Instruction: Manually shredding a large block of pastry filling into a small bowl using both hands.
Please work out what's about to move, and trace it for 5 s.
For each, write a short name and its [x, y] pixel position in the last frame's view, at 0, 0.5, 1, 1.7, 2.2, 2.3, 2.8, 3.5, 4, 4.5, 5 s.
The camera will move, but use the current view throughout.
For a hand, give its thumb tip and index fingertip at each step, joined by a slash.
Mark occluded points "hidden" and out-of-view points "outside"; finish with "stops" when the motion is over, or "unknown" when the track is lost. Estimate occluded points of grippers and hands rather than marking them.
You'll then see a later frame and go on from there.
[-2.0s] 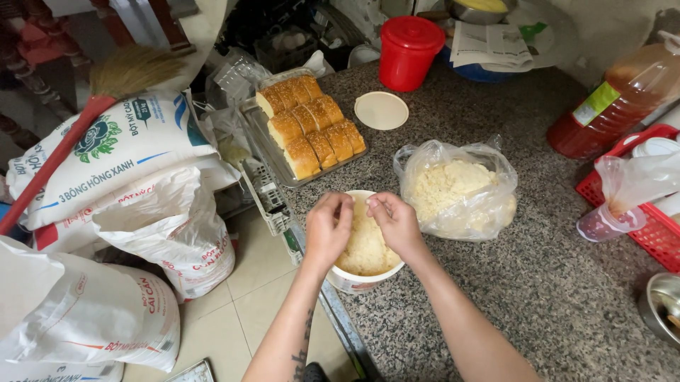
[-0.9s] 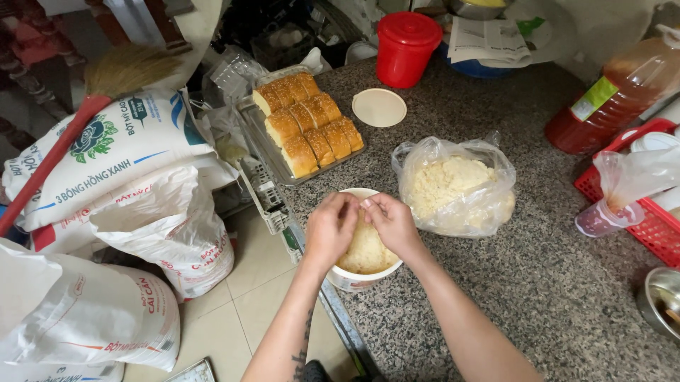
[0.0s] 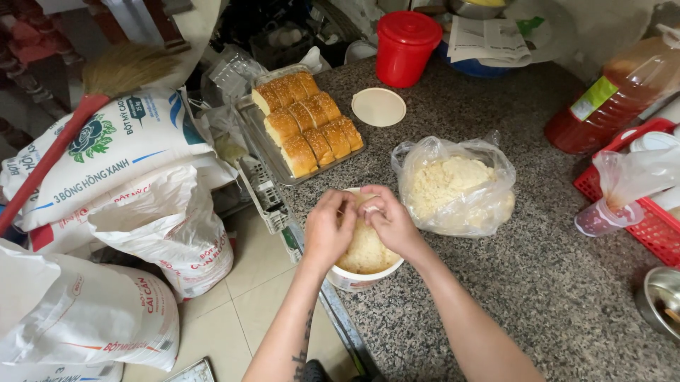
small piece of pale yellow pastry filling: [360, 210] [359, 211] [367, 209] [358, 202] [365, 203] [364, 205] [367, 208] [363, 211] [365, 212] [360, 205] [373, 199]
left hand: [353, 207]/[354, 205] [350, 204]/[352, 203] [360, 212]/[359, 212] [348, 204]/[352, 202] [341, 200]/[346, 198] [343, 201]/[350, 203] [356, 212]/[357, 202] [354, 207]/[355, 210] [361, 217]/[367, 212] [356, 211]/[361, 208] [347, 201]/[349, 205]
right hand: [375, 216]/[362, 188] [370, 207]/[363, 188] [371, 215]/[365, 184] [378, 212]/[364, 192] [368, 207]/[362, 206] [371, 205]/[362, 204] [376, 216]/[364, 189] [366, 212]/[360, 189] [370, 212]/[367, 182] [366, 206]/[361, 206] [376, 197]/[371, 199]

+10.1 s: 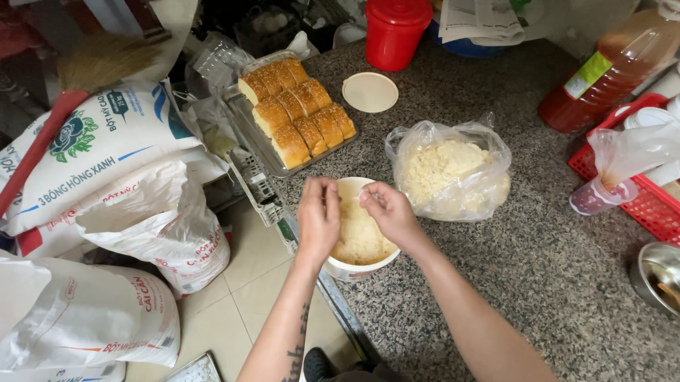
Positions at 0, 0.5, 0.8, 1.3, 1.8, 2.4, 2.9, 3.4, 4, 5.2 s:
left hand: [332, 187]/[337, 187] [342, 194]/[343, 195] [351, 197]/[348, 197] [349, 196]/[350, 197] [354, 196]/[353, 196] [361, 204]/[361, 198] [341, 189]/[347, 188] [352, 196]/[354, 196] [342, 192]/[346, 197] [348, 193]/[350, 192]
right hand: [362, 196]/[358, 193] [368, 190]/[365, 188] [372, 192]/[368, 189] [374, 191]/[367, 189] [368, 195]/[363, 186] [371, 197]/[366, 177] [377, 193]/[366, 184] [364, 195]/[359, 193] [371, 188]/[366, 188] [372, 202]/[360, 186]

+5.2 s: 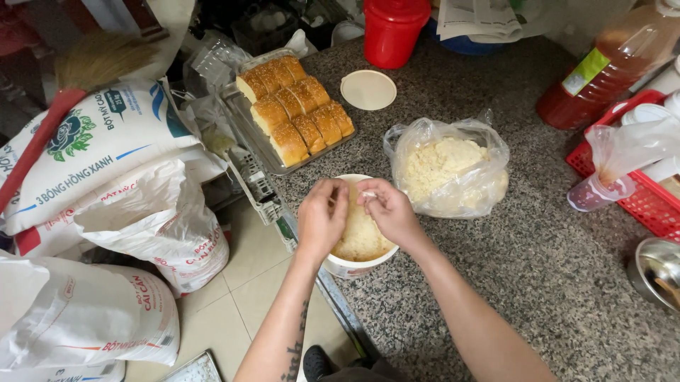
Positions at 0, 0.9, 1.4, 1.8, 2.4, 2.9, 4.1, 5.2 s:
small piece of pale yellow pastry filling: [368, 195] [355, 190] [359, 191] [365, 196] [360, 194] stops
left hand: [347, 191]/[348, 190] [343, 191]/[346, 191] [353, 198]/[354, 198] [354, 200]/[352, 201] [353, 198]/[353, 201] [349, 198]/[349, 201] [357, 201]/[362, 189] [355, 200]/[355, 201]
right hand: [371, 200]/[358, 184] [362, 195]/[357, 192] [364, 193]/[359, 189] [361, 197]/[358, 195] [362, 195]/[359, 193] [359, 196]/[357, 195] [366, 196]/[366, 167] [363, 194]/[358, 192]

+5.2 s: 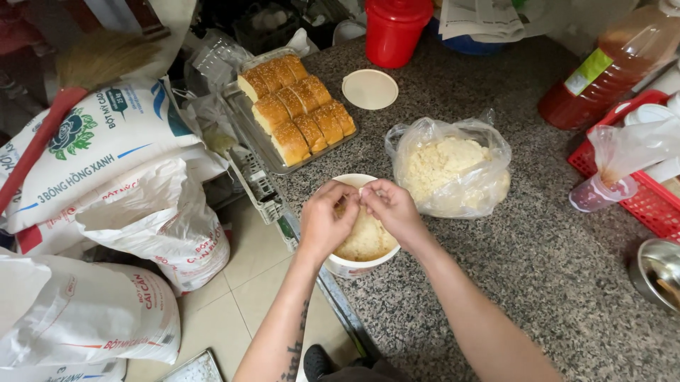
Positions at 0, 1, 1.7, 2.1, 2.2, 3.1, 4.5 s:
left hand: [357, 199]/[356, 200] [350, 195]/[350, 196] [343, 190]/[346, 192] [349, 194]/[352, 197] [352, 198]/[353, 199] [343, 193]/[345, 194] [355, 201]/[354, 203]

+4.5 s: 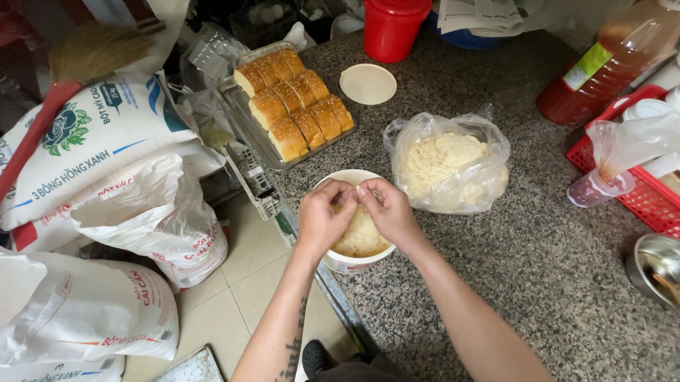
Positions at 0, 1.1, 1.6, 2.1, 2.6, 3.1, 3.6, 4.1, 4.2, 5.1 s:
small piece of pale yellow pastry filling: [358, 189] [355, 188] [368, 186] [355, 190] [358, 191] [371, 192] [358, 195] [357, 191] stops
left hand: [353, 198]/[352, 199] [351, 198]/[349, 199] [339, 189]/[341, 191] [352, 195]/[350, 199] [345, 194]/[344, 193] [345, 192]/[347, 193] [348, 198]/[355, 196] [353, 198]/[355, 196] [352, 195]/[353, 194] [346, 190]/[348, 193]
right hand: [362, 191]/[357, 191] [360, 190]/[355, 190] [374, 182]/[366, 184] [358, 191]/[354, 188] [364, 186]/[357, 185] [372, 198]/[362, 175] [362, 195]/[357, 174] [362, 195]/[359, 177] [363, 193]/[359, 180] [367, 186]/[361, 188]

